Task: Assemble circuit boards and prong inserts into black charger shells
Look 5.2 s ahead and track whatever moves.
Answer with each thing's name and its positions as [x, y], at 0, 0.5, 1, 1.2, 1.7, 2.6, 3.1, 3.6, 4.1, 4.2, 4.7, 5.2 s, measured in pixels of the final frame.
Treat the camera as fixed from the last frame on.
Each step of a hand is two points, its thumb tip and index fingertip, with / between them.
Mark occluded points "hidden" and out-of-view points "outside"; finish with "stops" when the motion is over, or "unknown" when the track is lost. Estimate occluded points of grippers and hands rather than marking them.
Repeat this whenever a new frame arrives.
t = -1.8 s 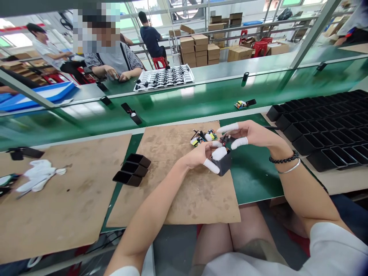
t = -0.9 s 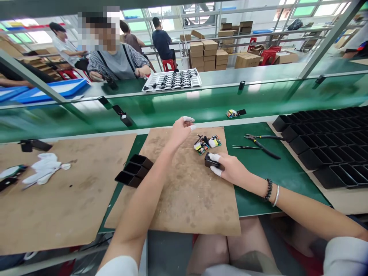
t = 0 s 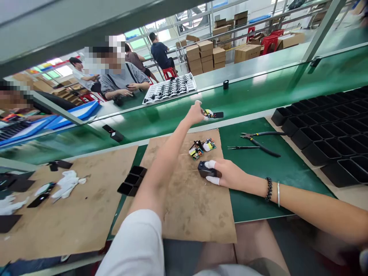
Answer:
black charger shell: [207, 171] [193, 164] [184, 176] [190, 181] [187, 167] [188, 136] [174, 126] stops
circuit board with prong insert: hidden hidden [188, 170] [188, 177] [187, 154] [189, 122] [176, 118] stops
circuit board with prong insert: [208, 114] [176, 154] stops
circuit board with prong insert: [208, 145] [208, 145] [208, 145] [208, 145] [208, 145] [208, 145] [208, 145] [210, 147] [213, 149] [212, 151] [208, 154] [199, 167]
black charger shell: [138, 171] [138, 171] [138, 171] [138, 171] [138, 171] [138, 171] [164, 173] [192, 175] [202, 174] [204, 173] [204, 170] [202, 168]
left hand: [205, 122]/[202, 107] [203, 168]/[191, 146] [201, 185]/[204, 161] [197, 195]/[207, 172] [209, 169]/[193, 153] [189, 160]/[187, 151] [151, 170]/[144, 163] [197, 183]/[187, 159] [200, 182]/[198, 171] [193, 179]/[196, 163] [212, 179]/[201, 161] [204, 177]/[202, 156]
right hand: [207, 177]/[205, 169] [198, 159]/[202, 151] [199, 167]/[200, 154] [201, 159]/[207, 162] [199, 157]/[199, 160] [209, 127]/[212, 121] [217, 123]/[210, 112] unknown

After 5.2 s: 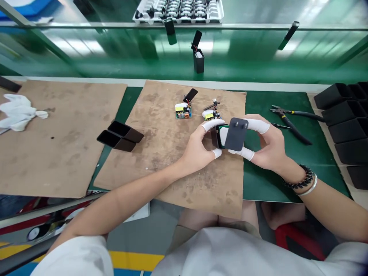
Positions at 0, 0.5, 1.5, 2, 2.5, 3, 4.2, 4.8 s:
circuit board with prong insert: [227, 136] [222, 139] [230, 147] [239, 152] [234, 142] [233, 136] [214, 142] [212, 139]
black charger shell: [219, 136] [217, 139] [228, 149] [223, 152] [222, 146] [221, 145] [211, 145] [205, 140]
left hand: [218, 148]/[223, 122] [222, 148]/[227, 124] [229, 164]/[233, 140] [224, 163]/[233, 141] [214, 152]/[224, 132] [216, 148]/[222, 125] [223, 155]/[221, 143] [172, 148]/[170, 126]
right hand: [229, 148]/[231, 127] [229, 152]/[232, 130] [236, 152]/[238, 116] [240, 145]/[247, 136] [239, 134]/[235, 126] [233, 142]/[231, 136] [219, 150]/[217, 146] [217, 152]/[215, 144]

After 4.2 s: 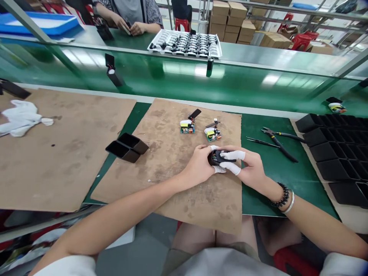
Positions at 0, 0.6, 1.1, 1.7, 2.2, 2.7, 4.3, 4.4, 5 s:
circuit board with prong insert: [219, 156] [219, 153] [220, 149] hidden hidden [223, 163] [192, 78] stops
black charger shell: [216, 159] [212, 153] [211, 149] [208, 168] [218, 171] [220, 185] [191, 89] stops
black charger shell: [133, 143] [133, 143] [133, 143] [133, 143] [133, 143] [133, 143] [130, 141] [140, 148] [194, 180]
circuit board with prong insert: [337, 108] [337, 108] [337, 108] [337, 108] [337, 108] [337, 108] hidden [247, 107] [223, 160]
left hand: [223, 169]/[221, 157] [181, 160]/[181, 140] [167, 182]/[168, 172] [216, 171]/[197, 153] [237, 172]/[211, 150] [235, 190]/[215, 158] [143, 144]/[127, 131] [153, 154]/[135, 134] [200, 192]/[191, 163]
right hand: [221, 164]/[219, 160] [219, 165]/[218, 158] [215, 166]/[213, 157] [216, 165]/[223, 165] [220, 153]/[213, 157] unknown

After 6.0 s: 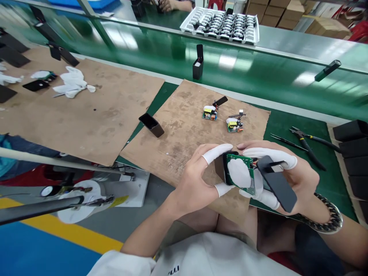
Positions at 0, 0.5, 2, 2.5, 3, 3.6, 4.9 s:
black charger shell: [225, 169] [224, 167] [215, 164] [223, 150] [217, 156] [226, 179] [288, 77]
circuit board with prong insert: [240, 172] [241, 172] [220, 164] [234, 152] [222, 156] [237, 174] [302, 63]
left hand: [233, 178]/[233, 147] [237, 179]/[238, 148] [216, 170]/[217, 152] [198, 167]/[195, 151] [216, 177]/[209, 152] [231, 202]/[231, 166] unknown
right hand: [245, 185]/[243, 158] [245, 184]/[243, 156] [221, 172]/[217, 164] [229, 167]/[228, 156] [219, 169]/[217, 158] [239, 163]/[233, 161] [282, 80]/[294, 72]

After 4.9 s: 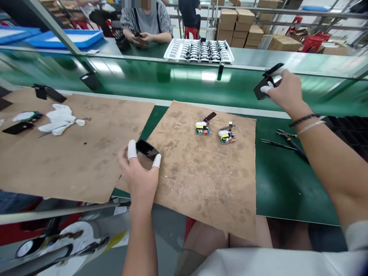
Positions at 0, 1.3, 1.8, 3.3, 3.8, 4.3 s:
circuit board with prong insert: [227, 136] [233, 178] [243, 182] [243, 179] [243, 182] [240, 182]
black charger shell: [263, 90] [239, 101] stops
circuit board with prong insert: [270, 78] [241, 94] stops
black charger shell: hidden [219, 175] [226, 177] [227, 177] [227, 179] [225, 180]
right hand: [258, 92]/[266, 86] [236, 197]/[229, 169] [248, 197]/[240, 169] [250, 198]/[241, 167] [251, 199]/[243, 170] [247, 200]/[239, 174]

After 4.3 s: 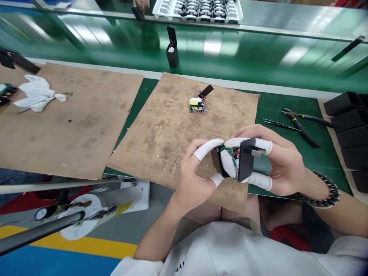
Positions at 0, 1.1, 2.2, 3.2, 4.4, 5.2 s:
circuit board with prong insert: [231, 162] [232, 169] [233, 166] [236, 171] [234, 165] [222, 161]
left hand: [222, 166]/[225, 143] [220, 171]/[225, 148] [224, 167]/[226, 144] [228, 171]/[227, 147] [231, 176]/[226, 147] [224, 170]/[221, 147]
right hand: [238, 180]/[230, 153] [237, 187]/[229, 159] [242, 185]/[236, 154] [249, 187]/[236, 154] [243, 187]/[232, 157] [232, 172]/[225, 159]

